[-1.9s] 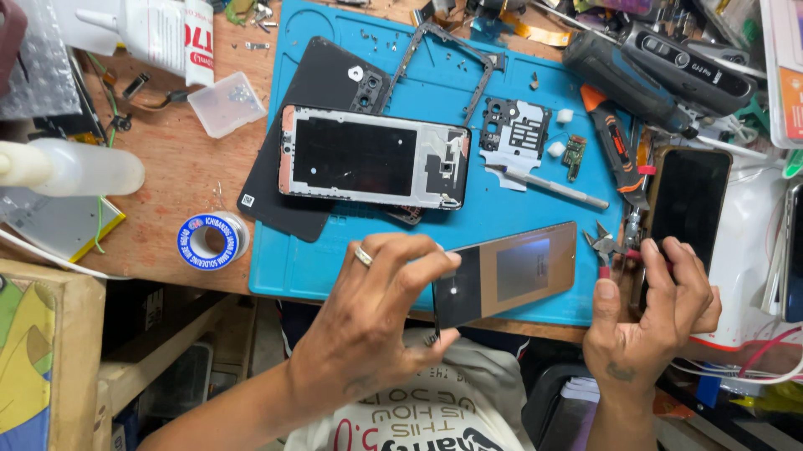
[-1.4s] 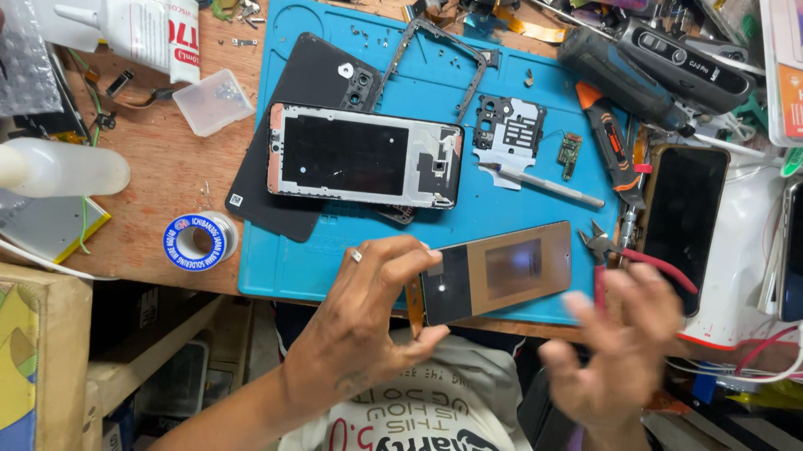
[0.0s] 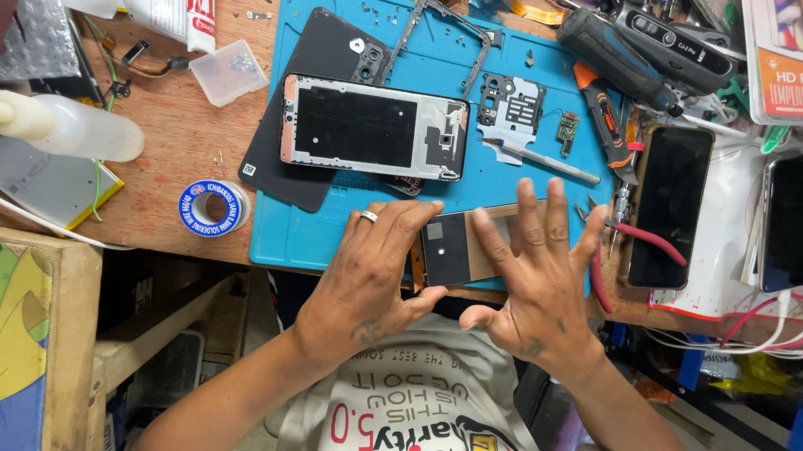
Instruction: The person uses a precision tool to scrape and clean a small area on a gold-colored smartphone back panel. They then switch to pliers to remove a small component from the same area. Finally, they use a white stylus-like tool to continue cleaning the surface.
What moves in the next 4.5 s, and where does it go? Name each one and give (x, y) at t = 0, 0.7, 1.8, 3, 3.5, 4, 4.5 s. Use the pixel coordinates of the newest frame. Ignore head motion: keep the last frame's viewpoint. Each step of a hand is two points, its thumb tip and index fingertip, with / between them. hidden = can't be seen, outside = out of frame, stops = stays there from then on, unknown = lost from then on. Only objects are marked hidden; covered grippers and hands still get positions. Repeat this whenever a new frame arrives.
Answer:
gold and black phone display panel: (483, 244) (496, 244) (493, 242) (485, 231) (492, 230) stops
silver precision craft knife: (546, 162) (547, 161) (683, 301) (584, 250) (558, 257) (545, 264) (542, 267)
right hand: (455, 332)/(465, 219) (537, 204)/(555, 170) (646, 281)/(638, 227) (503, 246)/(523, 231) (479, 252)/(487, 237) (468, 251)/(474, 243) (467, 252)/(470, 241)

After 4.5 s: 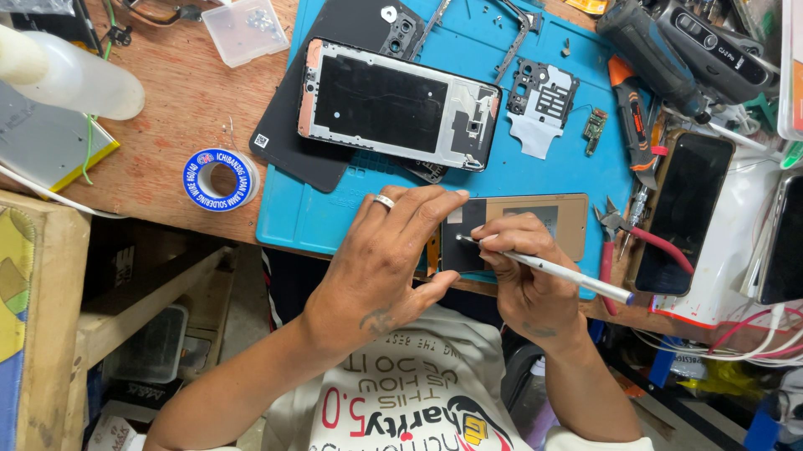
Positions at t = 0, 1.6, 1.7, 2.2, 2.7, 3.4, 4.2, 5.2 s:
silver precision craft knife: (552, 269) (553, 270) (552, 269) (554, 269) (551, 272) (550, 275) (550, 279) (565, 254)

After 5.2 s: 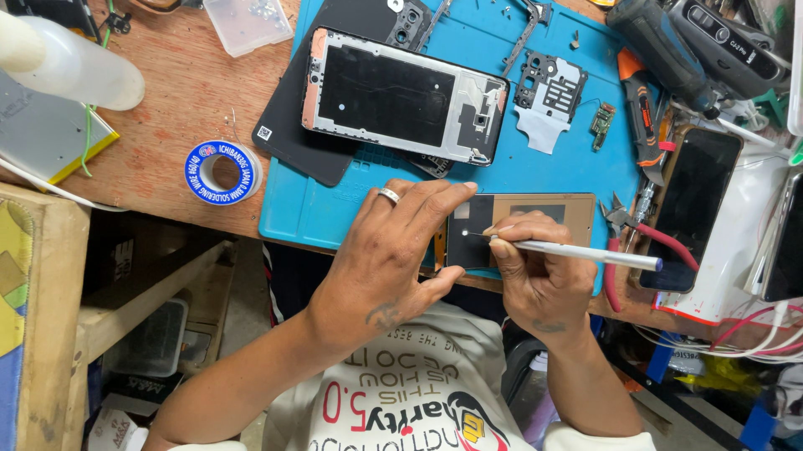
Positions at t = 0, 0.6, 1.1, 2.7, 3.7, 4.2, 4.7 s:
silver precision craft knife: (570, 251) (566, 260) (560, 272) (546, 296) stops
right hand: (493, 244)/(507, 231) (488, 247)/(506, 235) (484, 249)/(503, 238) (477, 256)/(501, 247) stops

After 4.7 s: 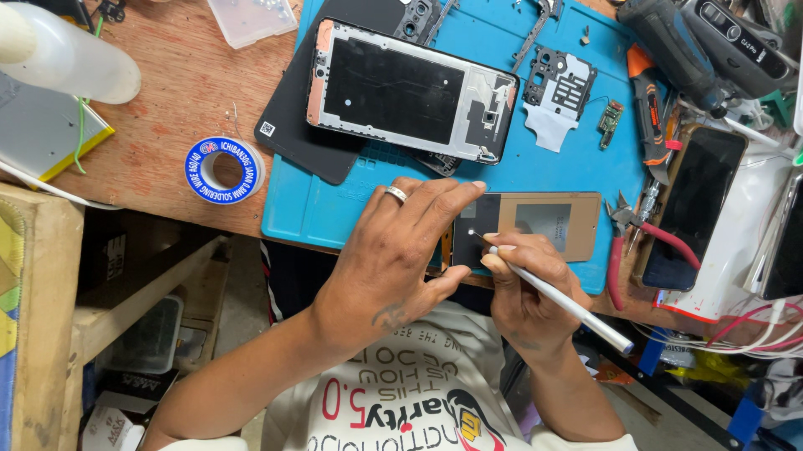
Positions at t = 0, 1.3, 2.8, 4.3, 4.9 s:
silver precision craft knife: (556, 296) (554, 296) (542, 305) (542, 305) (548, 303)

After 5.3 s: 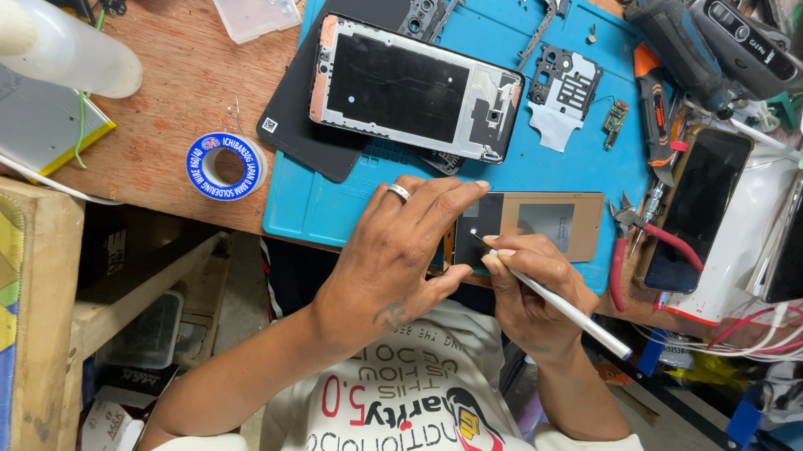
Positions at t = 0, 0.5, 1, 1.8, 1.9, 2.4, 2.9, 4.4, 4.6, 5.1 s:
silver precision craft knife: (555, 299) (558, 295) (560, 295) (561, 294) (561, 294) (564, 293) (556, 301) (545, 308) (523, 319) (510, 320)
right hand: (484, 259)/(507, 253) (488, 258)/(511, 250) (489, 257)/(511, 250) (490, 256)/(515, 248) (490, 254)/(514, 248) (491, 252)/(517, 248) (488, 256)/(512, 253) (486, 266)/(505, 260) (478, 269)/(494, 264) (478, 265)/(486, 266)

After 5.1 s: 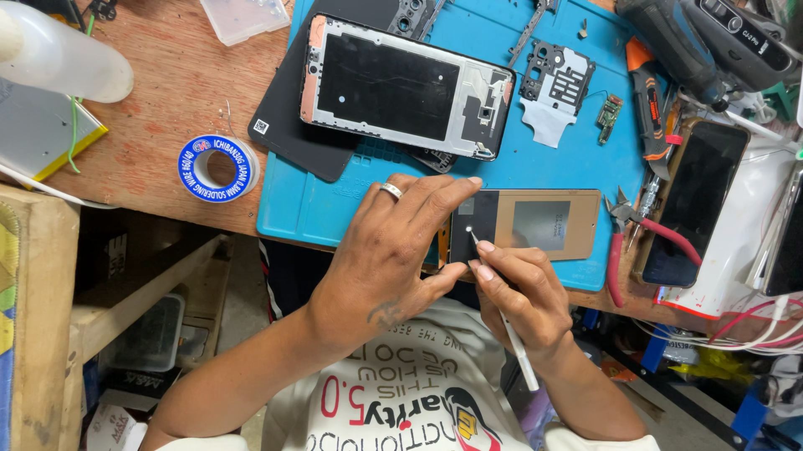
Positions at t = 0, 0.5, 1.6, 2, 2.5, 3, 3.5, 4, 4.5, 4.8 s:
silver precision craft knife: (506, 318) (536, 311) (544, 300) (540, 301) (537, 303) (542, 298) (539, 301) (543, 297) (552, 294) (554, 290)
right hand: (474, 264)/(480, 265) (481, 267)/(503, 259) (481, 262)/(510, 254) stops

